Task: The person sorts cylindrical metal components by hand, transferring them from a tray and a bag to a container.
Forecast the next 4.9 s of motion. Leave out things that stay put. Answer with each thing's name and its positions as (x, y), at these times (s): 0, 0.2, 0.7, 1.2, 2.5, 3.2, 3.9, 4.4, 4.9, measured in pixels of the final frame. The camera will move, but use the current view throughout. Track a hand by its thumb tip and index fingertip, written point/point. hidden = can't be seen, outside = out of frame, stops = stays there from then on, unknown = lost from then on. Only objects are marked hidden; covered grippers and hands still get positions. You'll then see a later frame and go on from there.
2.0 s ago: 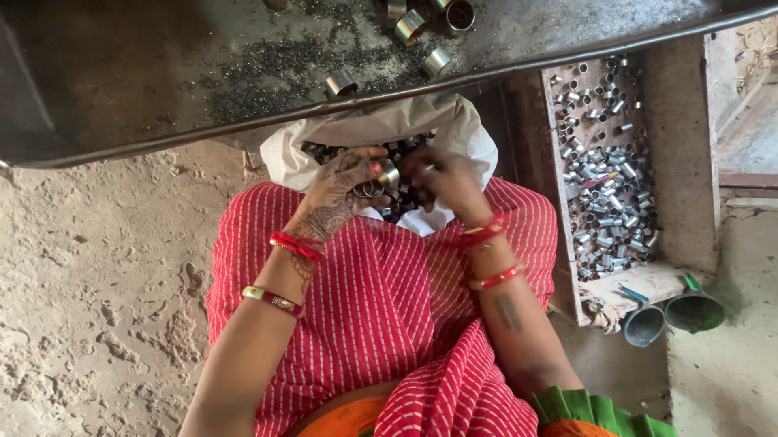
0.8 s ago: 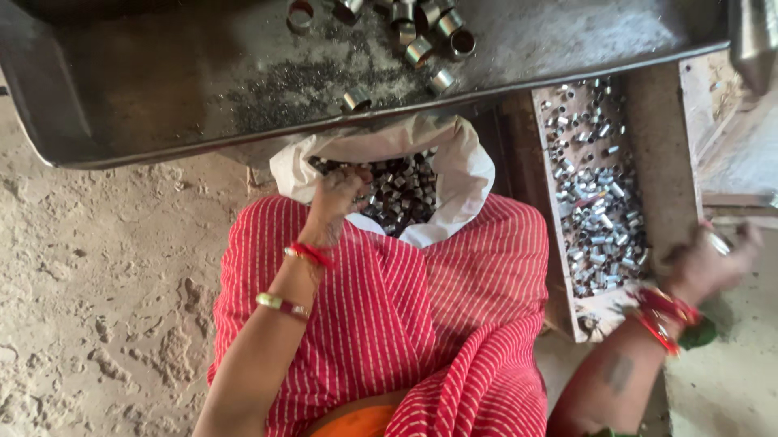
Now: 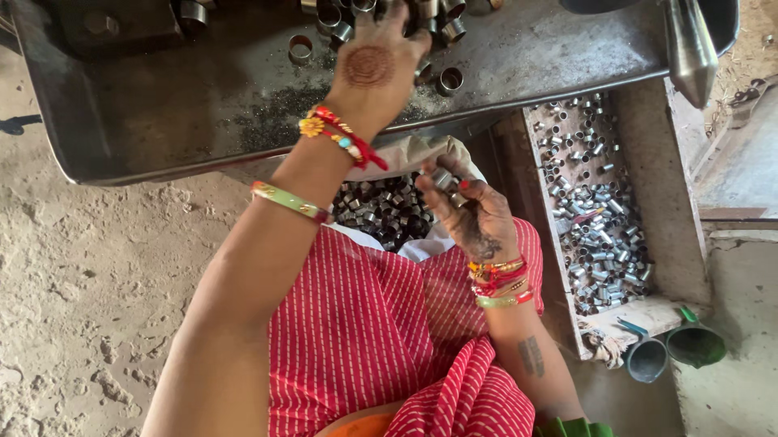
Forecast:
handful of metal rings: (444, 183) (434, 203) (421, 205) (446, 215) (450, 199) (430, 217) hidden hidden hidden
handful of metal rings: hidden (399, 19) (378, 239) (377, 242) hidden hidden hidden hidden hidden
handful of metal rings: hidden hidden hidden hidden hidden hidden (377, 230) (367, 214) (378, 195)
handful of metal rings: hidden hidden hidden hidden hidden hidden hidden (450, 29) (467, 90)
left hand: (399, 71)/(420, 33) (404, 49)/(405, 8) (382, 213)/(404, 189) (372, 211)/(411, 203) (416, 62)/(419, 49) (395, 225)/(439, 195) (361, 209)/(392, 198) (348, 185)/(380, 184) (359, 163)/(393, 153)
right hand: (467, 180)/(442, 161) (464, 176)/(430, 172) (441, 182)/(407, 177) (433, 215)/(426, 194) (503, 164)/(444, 155) (457, 184)/(418, 176) (378, 67)/outside (451, 6)/outside (509, 57)/(467, 45)

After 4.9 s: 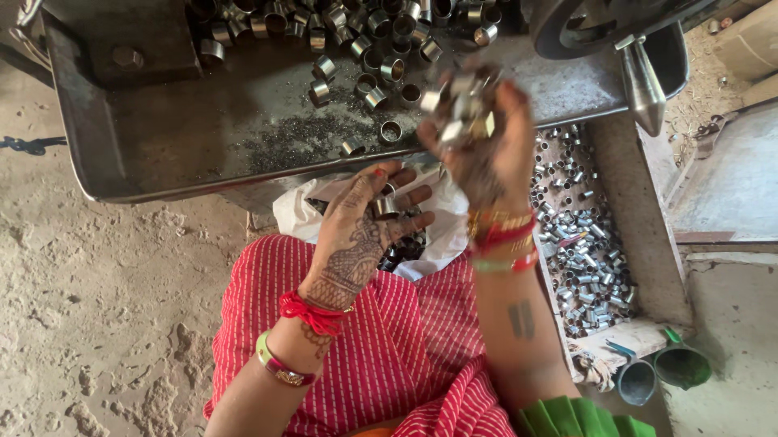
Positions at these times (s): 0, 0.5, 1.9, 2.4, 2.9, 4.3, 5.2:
handful of metal rings: (385, 204) (396, 224) (392, 248) (395, 239) hidden hidden hidden
handful of metal rings: (467, 109) (454, 165) hidden hidden hidden hidden hidden
handful of metal rings: hidden hidden hidden hidden hidden (426, 83) (466, 76)
handful of metal rings: hidden hidden hidden hidden hidden (385, 49) (390, 213)
left hand: (369, 174)/(398, 166) (365, 197)/(400, 192) (375, 227)/(398, 211) (374, 234)/(401, 202) (393, 112)/(363, 57) (384, 56)/(382, 60) (406, 210)/(392, 197)
right hand: (505, 81)/(466, 71) (493, 170)/(463, 144) (428, 244)/(423, 209) (480, 121)/(493, 69) (385, 69)/(408, 19) (447, 39)/(425, 46) (505, 55)/(468, 38)

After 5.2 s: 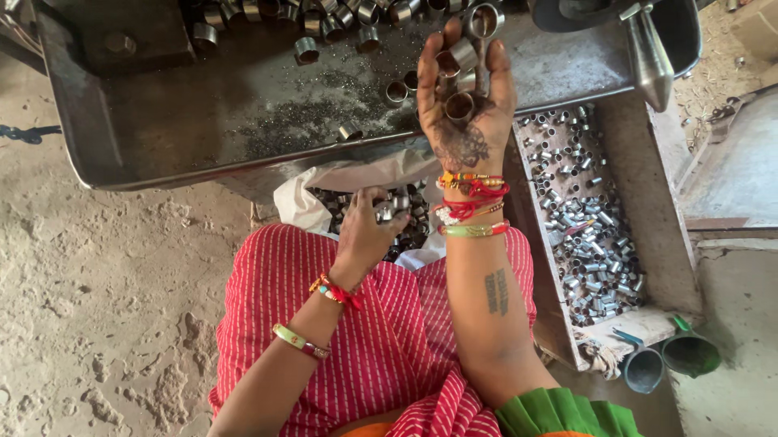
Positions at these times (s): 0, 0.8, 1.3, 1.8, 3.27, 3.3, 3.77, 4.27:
handful of metal rings: (464, 67) (468, 113) (498, 44) hidden hidden hidden hidden hidden
handful of metal rings: hidden hidden hidden hidden (476, 38) (482, 34) (500, 34) (498, 37)
left hand: (406, 204)/(392, 191) (370, 177)/(416, 172) (399, 114)/(380, 56) (429, 80)/(430, 71) (391, 53)/(389, 33) (399, 69)/(400, 48) (412, 221)/(417, 194) (374, 121)/(376, 94)
right hand: (504, 43)/(466, 27) (495, 124)/(464, 104) (487, 44)/(507, 23) (437, 45)/(458, 10) (498, 21)/(481, 20) (503, 21)/(483, 17) (520, 31)/(511, 0) unknown

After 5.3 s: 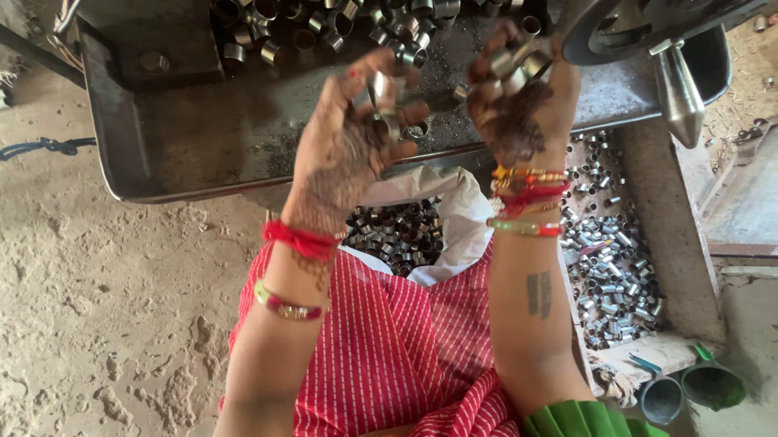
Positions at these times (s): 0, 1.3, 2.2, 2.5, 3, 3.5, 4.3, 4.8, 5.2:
handful of metal rings: hidden hidden (321, 84) (375, 127) (415, 214) hidden hidden hidden hidden
handful of metal rings: hidden hidden hidden hidden hidden hidden (412, 183) (426, 228) (429, 225)
left hand: (333, 67)/(388, 53) (381, 154)/(375, 121) (280, 60)/(296, 50) (331, 114)/(350, 86) (391, 213)/(410, 182) (401, 236)/(407, 206) (427, 220)/(415, 182) (403, 224)/(403, 176) (367, 205)/(408, 190)
right hand: (567, 25)/(511, 28) (468, 41)/outside (438, 53)/(438, 23) (433, 52)/(440, 24) unknown

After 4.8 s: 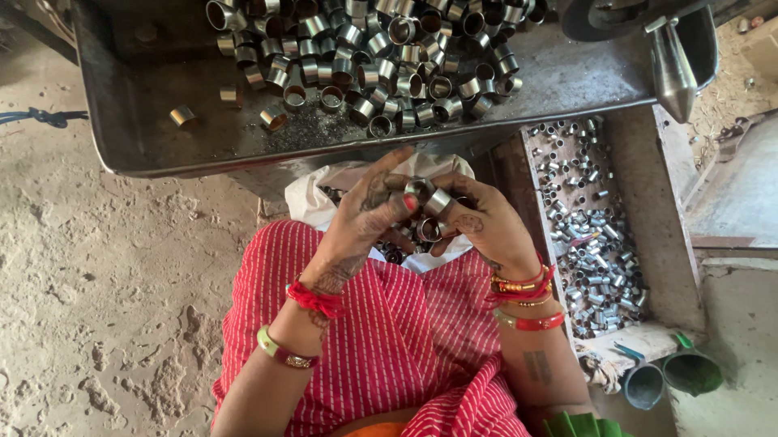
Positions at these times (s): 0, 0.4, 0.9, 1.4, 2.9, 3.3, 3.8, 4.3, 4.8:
handful of metal rings: hidden hidden hidden hidden (297, 58) (338, 67) (417, 169) (417, 210) hidden
handful of metal rings: hidden hidden hidden hidden hidden (503, 62) (519, 85) (510, 115) (457, 177)
left hand: (403, 203)/(403, 156) (366, 184)/(407, 171) (409, 201)/(424, 189) (418, 222)/(424, 201) (293, 51)/(285, 26) (307, 41)/(333, 39) (403, 156)/(429, 140) (430, 207)/(423, 169) (392, 183)/(423, 165)
right hand: (442, 195)/(428, 190) (446, 198)/(436, 187) (429, 202)/(422, 178) (444, 202)/(432, 178) (443, 116)/(459, 58) (515, 45)/(512, 20) (538, 59)/(505, 41) (535, 93)/(497, 75) (459, 177)/(438, 145)

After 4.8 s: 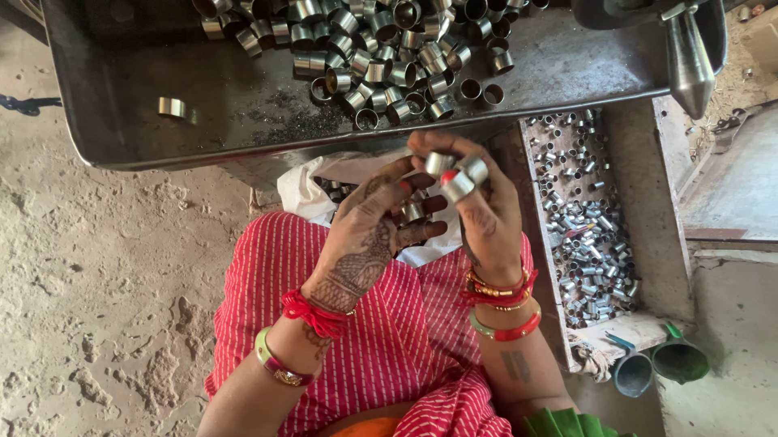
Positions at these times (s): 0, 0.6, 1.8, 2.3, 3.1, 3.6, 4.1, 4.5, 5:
handful of metal rings: (455, 174) (425, 211) hidden hidden hidden hidden hidden hidden hidden
handful of metal rings: hidden hidden (315, 45) (290, 39) (410, 217) hidden hidden hidden hidden
handful of metal rings: hidden hidden hidden hidden hidden hidden (317, 51) (289, 46) (378, 144)
left hand: (387, 180)/(419, 160) (422, 220)/(427, 200) (357, 111)/(345, 52) (299, 43)/(287, 12) (421, 218)/(414, 184) (239, 108)/(182, 61) (362, 123)/(327, 57) (285, 19)/(279, 15) (313, 119)/(361, 147)
right hand: (457, 174)/(435, 140) (422, 219)/(416, 162) (426, 67)/(433, 5) (451, 52)/outside (442, 33)/(473, 20) (454, 36)/(478, 20) (448, 32)/(475, 15) (448, 35)/(466, 23) (445, 41)/(467, 12)

